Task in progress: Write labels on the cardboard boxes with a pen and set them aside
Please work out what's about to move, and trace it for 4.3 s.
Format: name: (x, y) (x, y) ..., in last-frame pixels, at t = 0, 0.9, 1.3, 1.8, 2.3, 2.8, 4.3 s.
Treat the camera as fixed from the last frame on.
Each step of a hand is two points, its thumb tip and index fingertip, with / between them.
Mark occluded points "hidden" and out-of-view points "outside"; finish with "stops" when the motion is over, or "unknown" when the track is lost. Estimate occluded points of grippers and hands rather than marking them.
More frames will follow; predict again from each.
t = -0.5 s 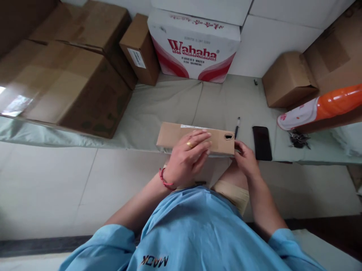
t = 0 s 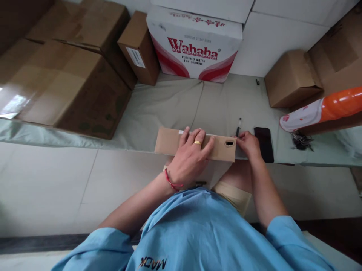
long taped cardboard box: (195, 145) (193, 147) (194, 137) stops
pen: (238, 128) (265, 154) (267, 148) (244, 123) (237, 124) (234, 126) (232, 126)
left hand: (206, 157)/(217, 140) (206, 160)/(222, 152) (217, 149)/(225, 140) (218, 146)/(222, 137) stops
right hand: (233, 136)/(239, 138) (245, 148)/(250, 151) (250, 138)/(250, 137) (234, 124)/(231, 128) (232, 126)/(230, 128) (234, 126)/(232, 129) (232, 128)/(230, 133)

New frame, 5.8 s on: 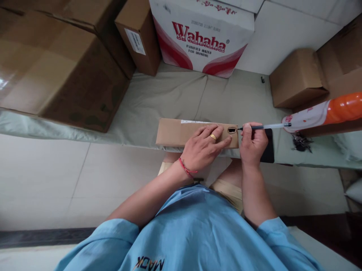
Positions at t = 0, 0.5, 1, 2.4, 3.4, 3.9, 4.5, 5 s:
long taped cardboard box: (197, 134) (204, 132) (213, 136) (205, 136) (206, 135) (207, 138) (219, 126) (238, 128)
pen: (264, 127) (249, 131) (235, 129) stops
black smartphone: (267, 147) (267, 147) (265, 143) (252, 145) (263, 146) (269, 144) stops
left hand: (221, 145)/(231, 138) (216, 142)/(220, 144) (196, 125)/(197, 123) (204, 145)/(213, 135) (199, 145)/(212, 126) (199, 147)/(217, 128) (209, 136)/(199, 101) (208, 130)/(199, 117)
right hand: (247, 125)/(244, 129) (239, 133)/(241, 135) (255, 148)/(271, 148) (230, 155)/(257, 142) (253, 149)/(267, 148) (240, 154)/(254, 131) (247, 148)/(261, 130) (256, 149)/(262, 132)

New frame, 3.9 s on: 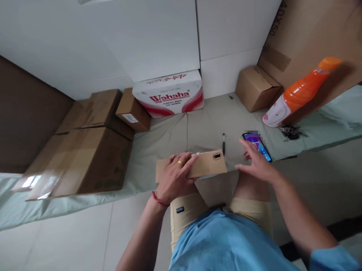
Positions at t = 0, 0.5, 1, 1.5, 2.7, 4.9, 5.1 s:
long taped cardboard box: (191, 166) (190, 155) (213, 148) (246, 99) (240, 98) stops
flat printed cardboard box: (133, 111) (133, 111) (133, 111) (133, 111) (133, 111) (197, 151) (192, 153)
left hand: (193, 173)/(198, 154) (191, 164)/(175, 141) (192, 158)/(186, 149) (185, 174)/(188, 169) (149, 131)/(147, 137) unknown
right hand: (235, 165)/(237, 141) (231, 159)/(235, 140) (235, 158)/(238, 141) (246, 114)/(255, 99) (205, 159)/(200, 155) (217, 161)/(214, 149) (217, 163)/(214, 149)

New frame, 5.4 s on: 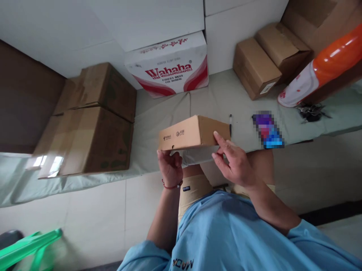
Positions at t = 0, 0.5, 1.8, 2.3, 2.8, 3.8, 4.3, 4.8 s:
flat printed cardboard box: (194, 133) (213, 133) (197, 146) (210, 143) (215, 153) (202, 146) (213, 148) (197, 168)
right hand: (214, 154)/(212, 130) (234, 141)/(237, 130) (233, 153)/(222, 138) (242, 139)/(232, 139) (231, 135)/(227, 147) (227, 147)/(227, 137) (238, 151)/(239, 133) (227, 186)/(216, 165)

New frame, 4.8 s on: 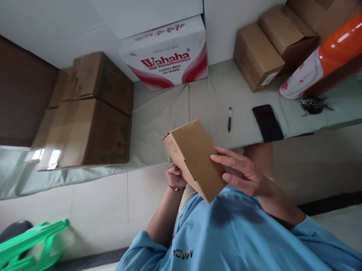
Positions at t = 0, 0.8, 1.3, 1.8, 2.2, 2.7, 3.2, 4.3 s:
flat printed cardboard box: (195, 160) (200, 129) (193, 137) (201, 136) (204, 141) stops
pen: (230, 120) (230, 120) (230, 120) (230, 120) (229, 120) (244, 109) (215, 114) (210, 117)
right hand: (225, 176)/(214, 155) (217, 112)/(216, 112) (171, 104)/(172, 104) (225, 136)/(221, 135) (228, 120)/(237, 119) (231, 105)/(240, 109) (210, 118)/(210, 123) (209, 121)/(210, 127)

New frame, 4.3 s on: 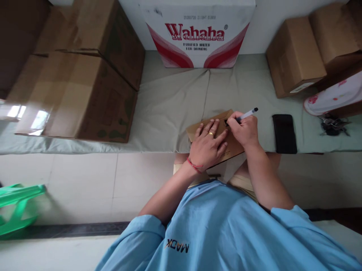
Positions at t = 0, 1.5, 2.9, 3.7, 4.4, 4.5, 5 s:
pen: (243, 116) (248, 114) (263, 118) (259, 126) stops
black smartphone: (284, 133) (284, 133) (284, 133) (282, 131) (249, 134) (245, 134) (239, 136)
left hand: (225, 143)/(228, 130) (225, 143)/(229, 132) (225, 144)/(228, 132) (220, 139)/(222, 136) stops
right hand: (230, 119)/(229, 125) (234, 113)/(232, 117) (253, 116)/(249, 112) (271, 136)/(290, 134) (237, 147)/(258, 132) (230, 146)/(251, 131) (225, 145)/(247, 131)

